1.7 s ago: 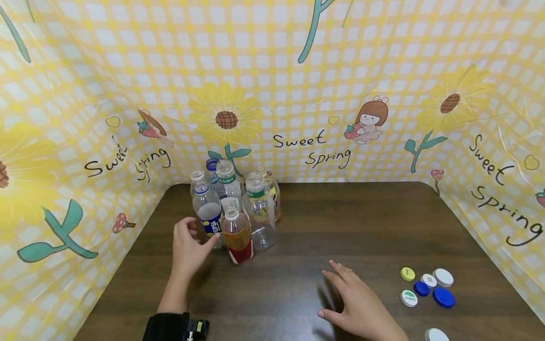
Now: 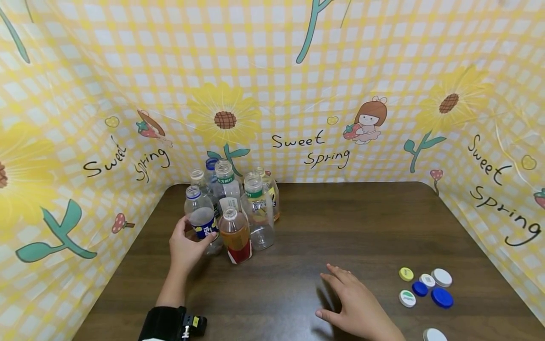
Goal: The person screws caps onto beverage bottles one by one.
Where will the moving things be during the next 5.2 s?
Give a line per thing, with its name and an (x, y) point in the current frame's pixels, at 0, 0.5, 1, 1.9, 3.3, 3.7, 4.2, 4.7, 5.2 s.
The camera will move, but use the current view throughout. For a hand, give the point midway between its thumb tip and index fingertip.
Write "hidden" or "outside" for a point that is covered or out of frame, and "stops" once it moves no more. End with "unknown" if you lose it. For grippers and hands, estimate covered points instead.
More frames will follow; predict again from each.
clear bottle with blue and yellow label: (203, 221) (199, 229) (207, 241) (244, 250) (298, 236) (301, 238) (304, 239) (303, 238) (298, 237)
left hand: (197, 224) (193, 231) (203, 244) (239, 250) (290, 236) (293, 238) (296, 239) (294, 238) (290, 236)
right hand: (310, 291) (310, 292) (312, 292) (312, 289) (313, 289) (323, 281) (368, 268) (410, 279) (402, 287)

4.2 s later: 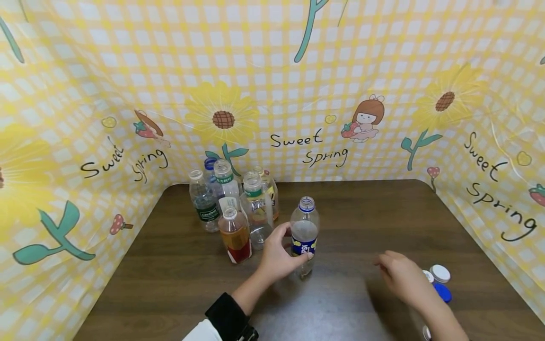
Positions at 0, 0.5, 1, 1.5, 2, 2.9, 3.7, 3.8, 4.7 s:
small blue bottle cap: (419, 284) (419, 284) (416, 283) (415, 281) (415, 277) (333, 202) (312, 201) stops
right hand: (368, 266) (409, 276) (402, 284) (398, 282) (398, 277) (318, 207) (297, 202) stops

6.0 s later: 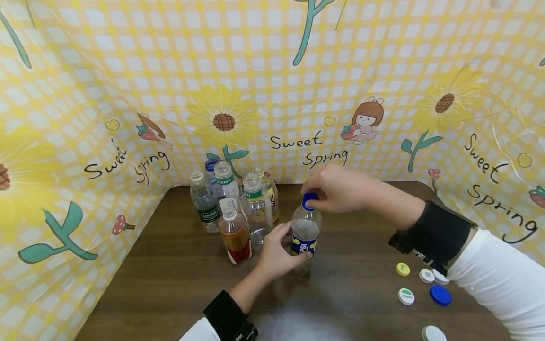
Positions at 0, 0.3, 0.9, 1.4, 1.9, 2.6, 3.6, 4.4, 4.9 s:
right hand: (298, 201) (298, 199) (296, 204) (298, 201) (300, 205) (300, 207) (300, 208) (302, 203) (320, 223)

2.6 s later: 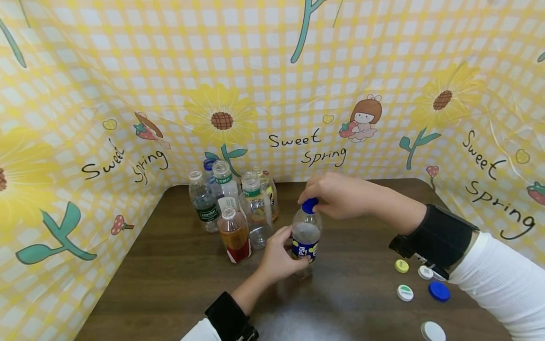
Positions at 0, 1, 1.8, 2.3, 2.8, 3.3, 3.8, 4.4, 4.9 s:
clear bottle with blue and yellow label: (306, 240) (306, 238) (304, 237) (300, 237) (297, 239) (294, 240) (278, 259) (178, 264) (116, 262)
small blue bottle cap: (310, 204) (309, 202) (308, 201) (301, 199) (298, 202) (292, 203) (273, 224) (155, 233) (85, 236)
left hand: (298, 241) (298, 238) (297, 236) (293, 235) (290, 238) (288, 240) (273, 260) (176, 265) (120, 264)
right hand: (299, 206) (299, 206) (301, 201) (319, 221) (329, 247) (332, 262) stops

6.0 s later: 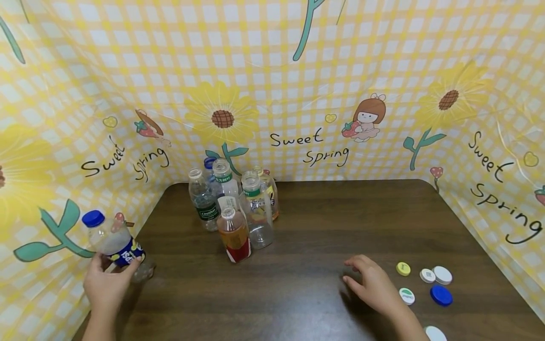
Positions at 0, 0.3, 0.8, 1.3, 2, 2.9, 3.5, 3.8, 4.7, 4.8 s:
bottle with amber and red label: (234, 236) (234, 236) (234, 236) (234, 236) (234, 236) (234, 236) (233, 235) (232, 236) (244, 247) (248, 247)
left hand: (122, 252) (122, 247) (102, 252) (109, 250) (203, 221) (227, 228) (228, 227) (226, 229) (239, 238) (243, 239)

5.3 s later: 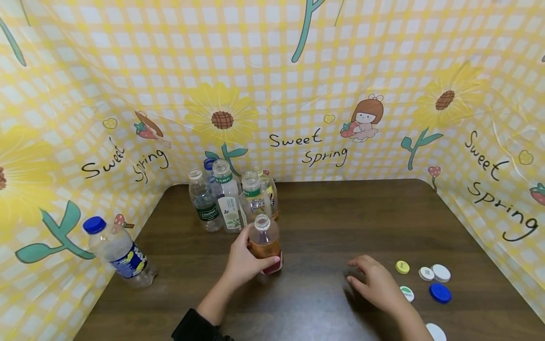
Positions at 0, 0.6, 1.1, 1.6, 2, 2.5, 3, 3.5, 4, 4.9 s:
bottle with amber and red label: (266, 245) (288, 244) (299, 242) (300, 241) (299, 237) (298, 235) (300, 236) (300, 238) (301, 239) (305, 241)
small white cap with dark print: (426, 274) (426, 274) (426, 274) (426, 274) (426, 274) (422, 271) (422, 271) (419, 262) (383, 234) (311, 211)
left hand: (262, 239) (284, 237) (296, 235) (295, 235) (294, 231) (294, 229) (295, 230) (295, 232) (296, 233) (302, 232)

